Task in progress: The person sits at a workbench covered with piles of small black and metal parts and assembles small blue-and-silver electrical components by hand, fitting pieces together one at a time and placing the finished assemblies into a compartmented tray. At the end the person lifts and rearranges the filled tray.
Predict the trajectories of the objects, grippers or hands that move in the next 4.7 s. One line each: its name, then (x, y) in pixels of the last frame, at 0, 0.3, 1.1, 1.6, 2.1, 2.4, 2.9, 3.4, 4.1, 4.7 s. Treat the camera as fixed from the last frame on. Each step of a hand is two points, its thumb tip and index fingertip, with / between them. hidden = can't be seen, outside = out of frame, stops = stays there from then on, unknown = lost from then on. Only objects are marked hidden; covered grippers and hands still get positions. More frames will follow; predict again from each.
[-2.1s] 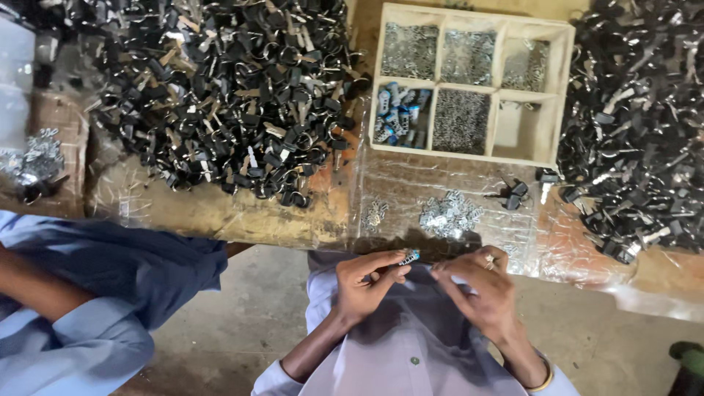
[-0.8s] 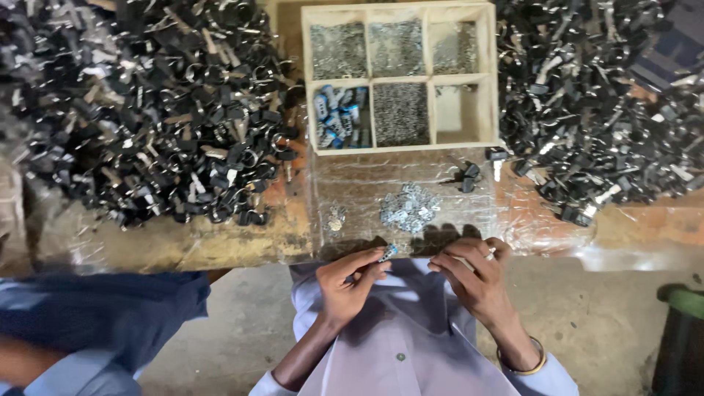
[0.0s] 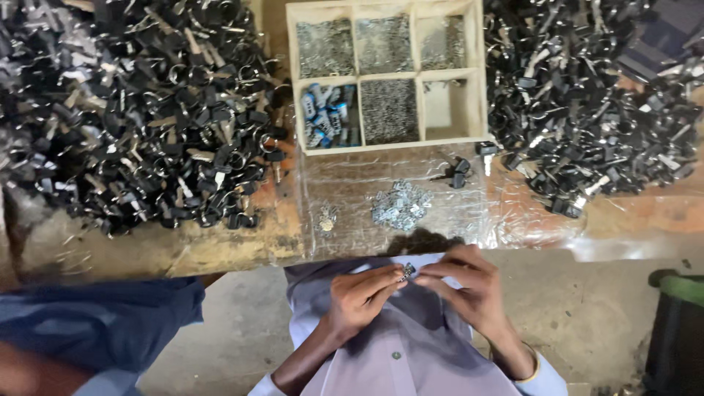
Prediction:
blue-and-silver lock cylinder: (408, 271) (382, 256) (386, 249) (378, 250) (379, 246) (385, 246) (395, 262) (389, 254) (379, 258) hidden
black-headed keys on a ring: (458, 173) (458, 173) (458, 173) (458, 173) (458, 173) (458, 173) (458, 173) (503, 244) (418, 260) hidden
black-headed keys on a ring: (486, 152) (486, 152) (486, 152) (486, 152) (486, 152) (486, 152) (486, 152) (486, 152) (486, 152) (473, 160)
left hand: (395, 280)/(395, 269) (376, 270)/(372, 256) (376, 264)/(377, 254) (373, 262)/(369, 250) (374, 258)/(368, 245) (370, 261)/(374, 250) (387, 273)/(387, 263) (377, 255)/(384, 246) (377, 264)/(372, 252) (382, 276)/(374, 257)
right hand: (423, 273)/(426, 262) (451, 265)/(445, 256) (394, 267)/(393, 254) (432, 264)/(424, 251) (390, 256)/(394, 247) (391, 261)/(399, 244) (394, 281)/(400, 260) (485, 230)/(493, 220) (392, 269)/(392, 258) (484, 143)/(493, 133)

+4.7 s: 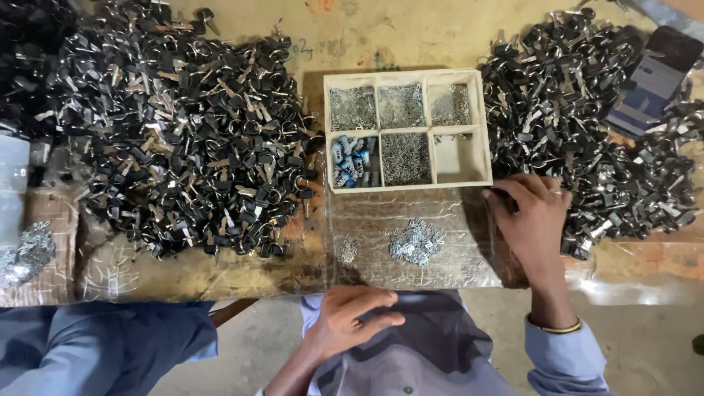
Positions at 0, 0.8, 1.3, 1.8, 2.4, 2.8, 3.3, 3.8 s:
blue-and-silver lock cylinder: hidden hidden (374, 147) (386, 157) (391, 170) (393, 177) stops
black-headed keys on a ring: (479, 207) (462, 217) (471, 218) stops
left hand: (398, 318)/(390, 298) (368, 161)/(358, 155) (384, 154)/(380, 139) (389, 166)/(391, 145) (386, 182)/(388, 164) (389, 189)/(387, 170) stops
right hand: (493, 194)/(501, 185) (457, 221)/(473, 220) (466, 181)/(466, 172) (411, 164)/(412, 153) (412, 170)/(415, 163) (409, 172)/(408, 166) (406, 180)/(402, 168) (405, 183)/(399, 172)

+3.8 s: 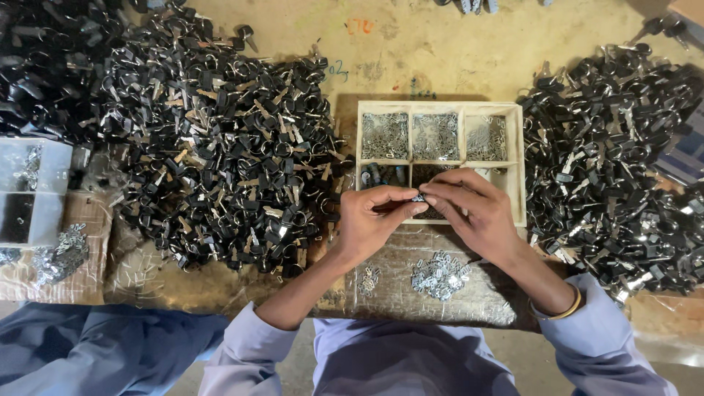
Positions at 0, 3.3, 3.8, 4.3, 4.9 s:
blue-and-silver lock cylinder: (419, 198) (424, 187) (421, 185) (418, 187) (415, 174)
left hand: (418, 206)/(416, 190) (413, 196)/(415, 184) (413, 194)/(413, 182) (411, 196)/(411, 184) (410, 185)/(407, 170)
right hand: (432, 200)/(427, 188) (497, 141)/(489, 103) unknown

